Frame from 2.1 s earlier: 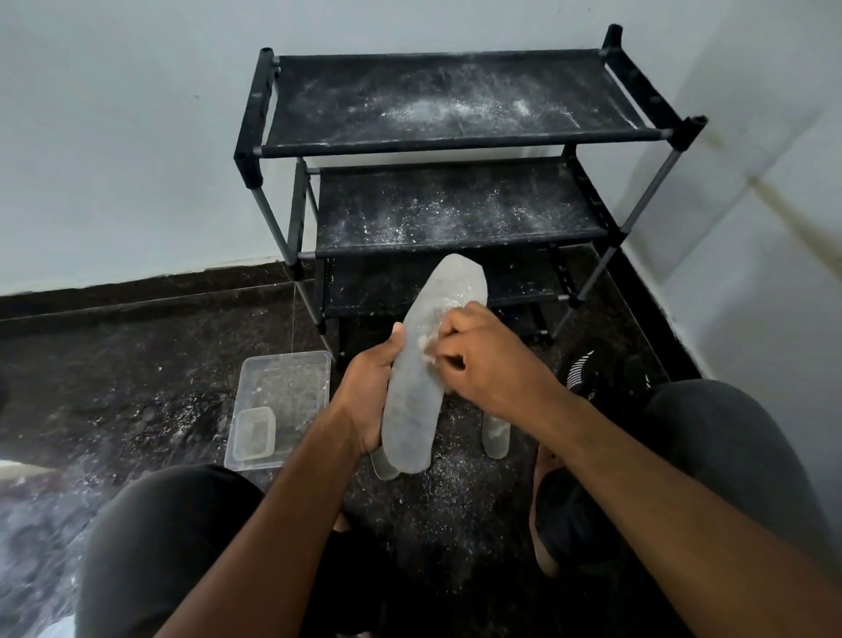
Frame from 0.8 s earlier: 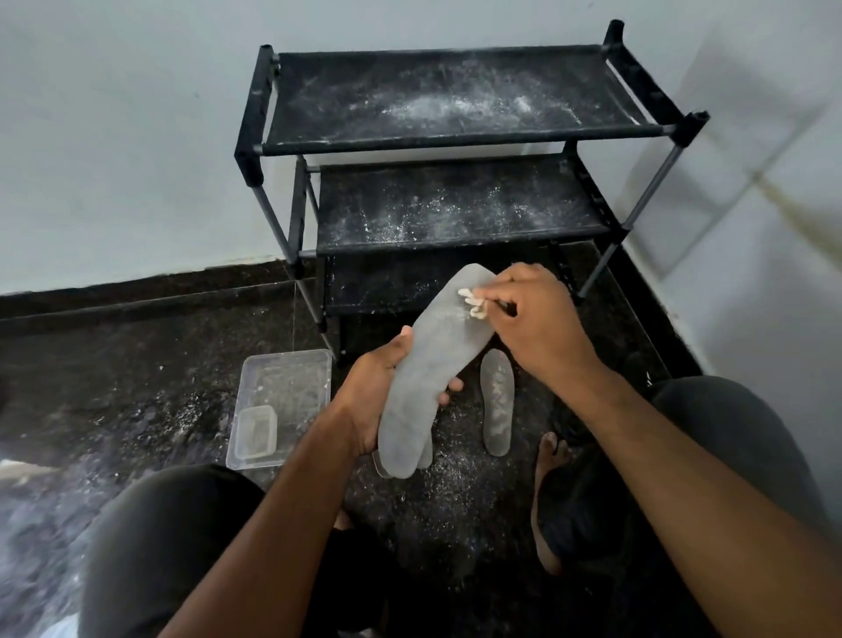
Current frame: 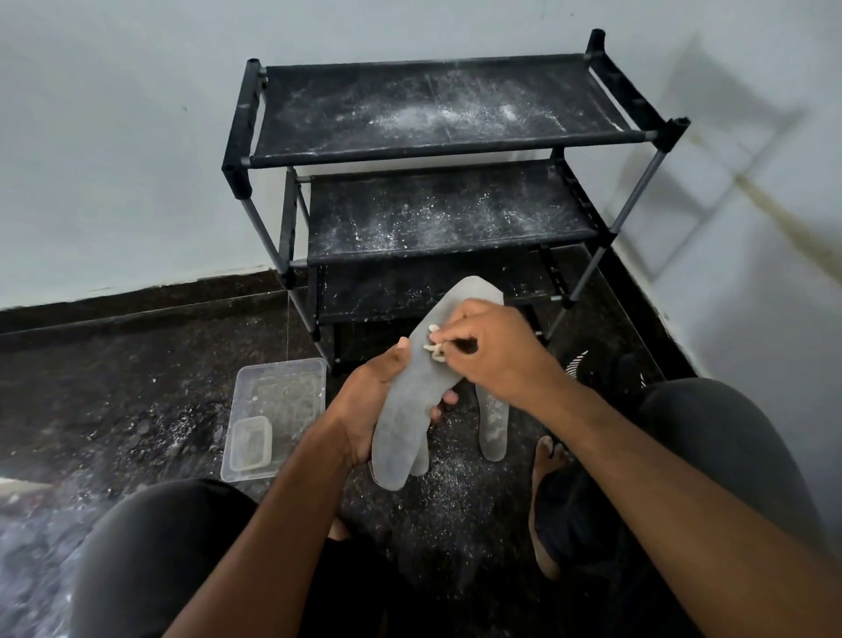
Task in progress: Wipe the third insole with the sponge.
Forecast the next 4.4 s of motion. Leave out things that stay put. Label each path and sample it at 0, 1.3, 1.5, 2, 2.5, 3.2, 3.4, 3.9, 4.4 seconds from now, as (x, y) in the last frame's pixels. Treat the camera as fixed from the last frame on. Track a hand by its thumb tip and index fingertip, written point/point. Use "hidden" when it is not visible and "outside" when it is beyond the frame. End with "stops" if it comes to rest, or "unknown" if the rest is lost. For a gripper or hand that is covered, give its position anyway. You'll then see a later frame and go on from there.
gray insole with squared toe: (422, 379) (421, 381) (421, 376) (426, 382) (423, 371) (417, 333) (419, 328) (422, 321) (421, 314)
small white sponge: (434, 345) (428, 349) (472, 311) (459, 310) (422, 330) (386, 388) (397, 365) (407, 354) (401, 346)
left hand: (416, 339)/(451, 357) (409, 339)/(442, 354) (408, 338)/(444, 355) (420, 338)/(448, 351) (404, 335)/(448, 350) (390, 314)/(442, 332) (395, 308)/(443, 323) (399, 302)/(448, 318) (391, 299)/(444, 317)
right hand: (439, 344)/(429, 333) (436, 355)/(427, 353) (475, 313)/(470, 308) (466, 315)/(463, 291) (436, 339)/(437, 340) (397, 384)/(395, 386) (413, 361)/(402, 359) (404, 351)/(401, 330) (410, 342)/(406, 331)

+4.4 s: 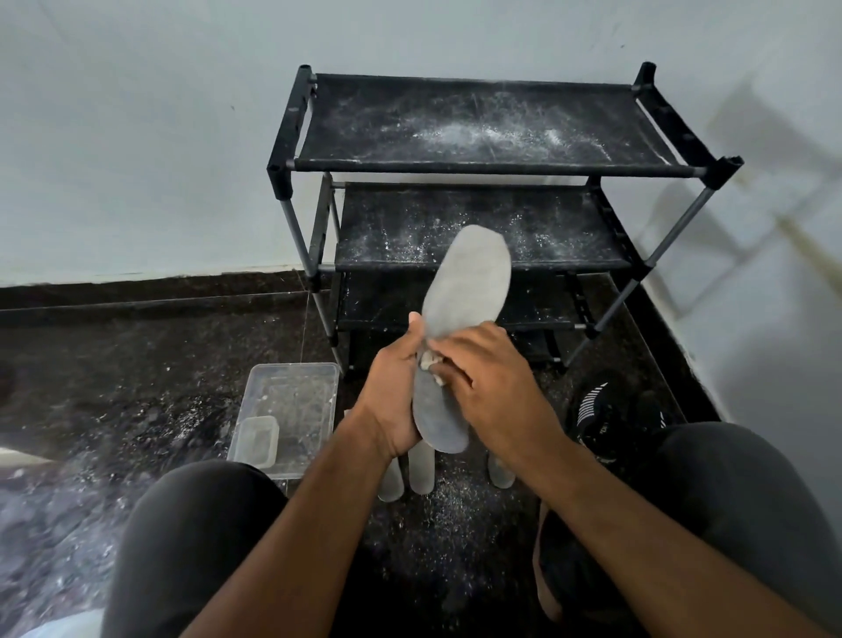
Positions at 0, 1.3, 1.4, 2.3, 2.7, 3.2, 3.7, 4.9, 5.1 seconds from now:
small white sponge: (430, 363) (439, 372) (441, 367) (416, 384) (409, 408) (433, 384) (432, 386) (441, 372) (427, 383)
left hand: (421, 313)/(472, 336) (391, 310)/(474, 335) (409, 319)/(471, 337) (407, 317)/(471, 335) (404, 316)/(464, 333) (411, 313)/(470, 331) (408, 314)/(465, 334) (413, 319)/(464, 333) (405, 319)/(460, 334)
right hand: (440, 360)/(436, 348) (440, 366)/(438, 350) (445, 363)/(444, 357) (423, 389)/(416, 381) (414, 408)/(410, 406) (438, 383)/(434, 372) (443, 387)/(438, 387) (446, 372)/(446, 363) (431, 383)/(437, 391)

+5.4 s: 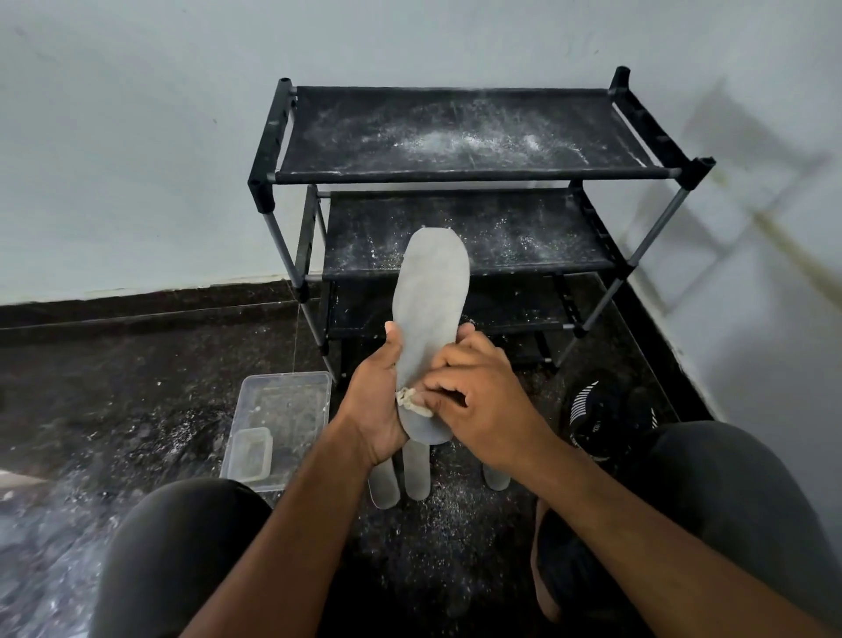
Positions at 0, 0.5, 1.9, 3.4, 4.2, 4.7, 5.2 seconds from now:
gray insole with squared toe: (426, 333) (432, 337) (437, 339) (426, 367) (377, 441) (365, 517) (373, 477)
small white sponge: (412, 401) (416, 413) (408, 413) (460, 501) (460, 501) (391, 569) (396, 502)
left hand: (396, 323)/(459, 340) (400, 326)/(457, 344) (415, 336)/(463, 348) (396, 363)/(449, 355) (346, 442)/(375, 439) (337, 523)/(361, 522) (349, 487)/(382, 485)
right hand: (408, 393)/(412, 398) (410, 400)/(417, 402) (405, 410)/(417, 412) (486, 371)/(468, 402) (399, 565)/(400, 565) outside/(392, 601) (411, 536)/(406, 548)

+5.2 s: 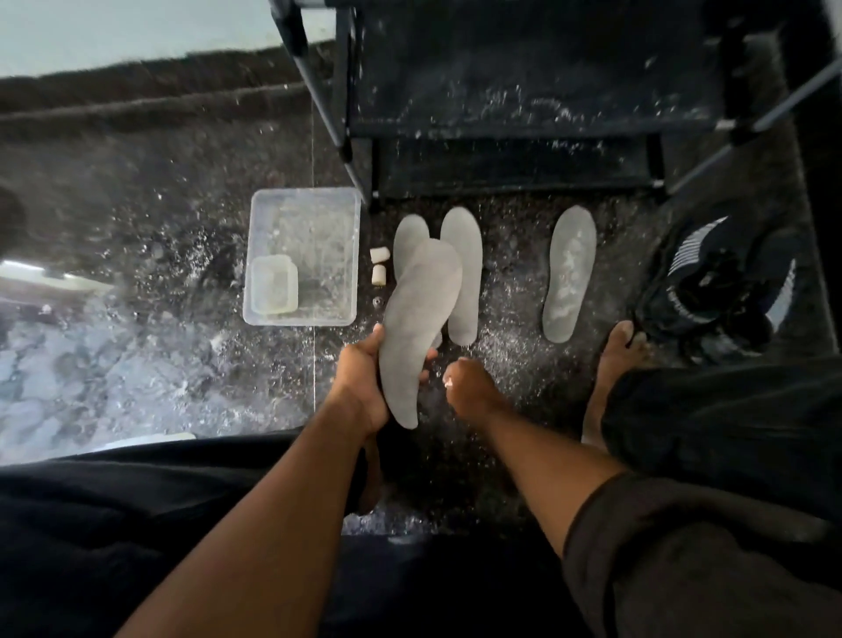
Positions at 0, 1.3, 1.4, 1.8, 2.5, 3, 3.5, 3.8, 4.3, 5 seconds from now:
gray insole with squared toe: (413, 326) (487, 296) (496, 280) (498, 274) (519, 305) (516, 310) (513, 310) (522, 319) (502, 283) (487, 301)
small white sponge: (449, 383) hidden hidden hidden (780, 157) hidden hidden hidden (774, 181) (725, 235)
left hand: (384, 335)/(423, 336) (461, 265)/(505, 244) (460, 254)/(506, 236) (458, 248)/(507, 231) (501, 271)/(535, 225) (515, 283)/(551, 275) (512, 271)/(535, 265) (567, 259)/(544, 259) (479, 246)/(533, 247) (457, 216)/(526, 236)
right hand: (454, 385)/(447, 394) (514, 269)/(502, 248) (533, 241)/(515, 194) (529, 229)/(517, 228) (589, 159)/(577, 172) (529, 223)/(523, 224) (525, 248)/(503, 236) (559, 227)/(546, 226) (594, 162)/(593, 134) (562, 198)/(550, 185)

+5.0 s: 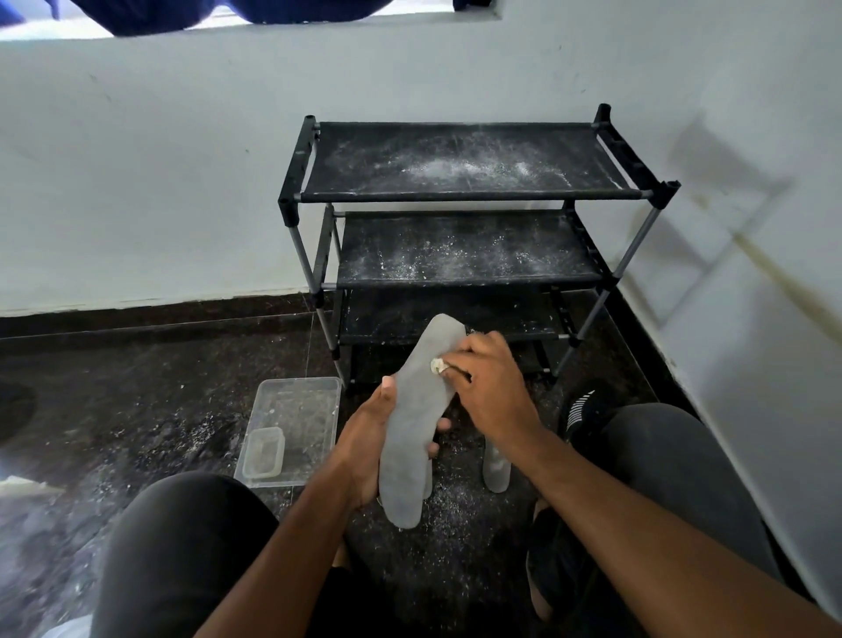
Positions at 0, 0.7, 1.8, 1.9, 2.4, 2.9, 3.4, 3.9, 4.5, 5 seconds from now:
gray insole with squared toe: (413, 418) (418, 421) (415, 437) (415, 434) (416, 428) (419, 435) (412, 429) (407, 421) (413, 433) (419, 434)
small white sponge: (439, 366) (449, 355) (408, 378) (421, 370) (406, 366) (429, 339) (412, 368) (433, 362) (408, 387) (424, 365)
left hand: (395, 376)/(431, 387) (401, 381)/(429, 383) (398, 373)/(434, 392) (398, 372)/(438, 391) (392, 371)/(429, 384) (410, 372)/(446, 389) (403, 367)/(433, 379) (384, 362)/(420, 370) (395, 372)/(430, 385) (393, 373)/(431, 383)
right hand: (443, 369)/(438, 364) (447, 357)/(448, 343) (416, 381)/(415, 379) (428, 364)/(430, 353) (415, 369)/(413, 365) (438, 342)/(436, 339) (417, 370)/(419, 372) (436, 359)/(437, 359) (414, 379)/(418, 387) (431, 361)/(434, 372)

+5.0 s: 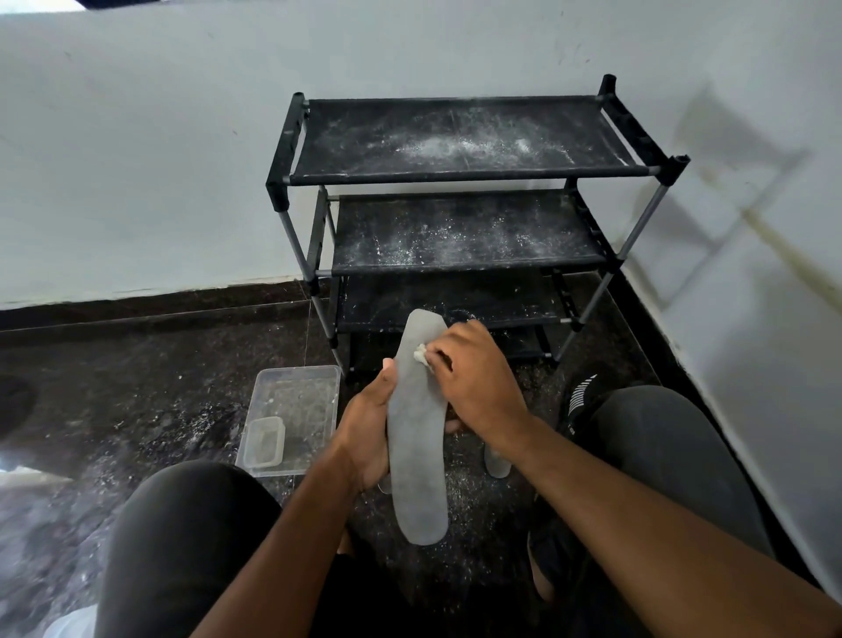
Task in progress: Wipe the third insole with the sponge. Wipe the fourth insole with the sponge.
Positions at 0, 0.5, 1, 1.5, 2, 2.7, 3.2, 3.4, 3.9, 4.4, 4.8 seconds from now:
gray insole with squared toe: (417, 425) (409, 418) (416, 438) (411, 418) (415, 411) (465, 408) (456, 411) stops
small white sponge: (422, 354) (431, 350) (433, 333) (447, 344) (434, 403) (476, 409) (465, 420) (463, 421) (513, 409) (509, 403) (511, 384)
gray insole with powder patches: (497, 460) (497, 460) (497, 460) (497, 460) (497, 460) (497, 460) (497, 460) (497, 460) (497, 460) (499, 370) (495, 332)
left hand: (390, 362)/(430, 372) (386, 358)/(422, 366) (412, 368)/(442, 376) (389, 359)/(418, 366) (377, 367)/(402, 380) (440, 399)/(442, 395) (441, 415)/(448, 410) (444, 418)/(450, 410) (475, 412)/(486, 406) (480, 410)/(486, 405) (475, 379)/(482, 378)
right hand: (429, 349)/(432, 361) (439, 340)/(438, 348) (442, 333)/(441, 337) (456, 338)/(452, 341) (433, 398)/(440, 398) (470, 402)/(484, 406) (457, 419)/(468, 416) (456, 418)/(467, 418) (512, 408)/(518, 410) (507, 406)/(514, 404) (503, 378)/(514, 382)

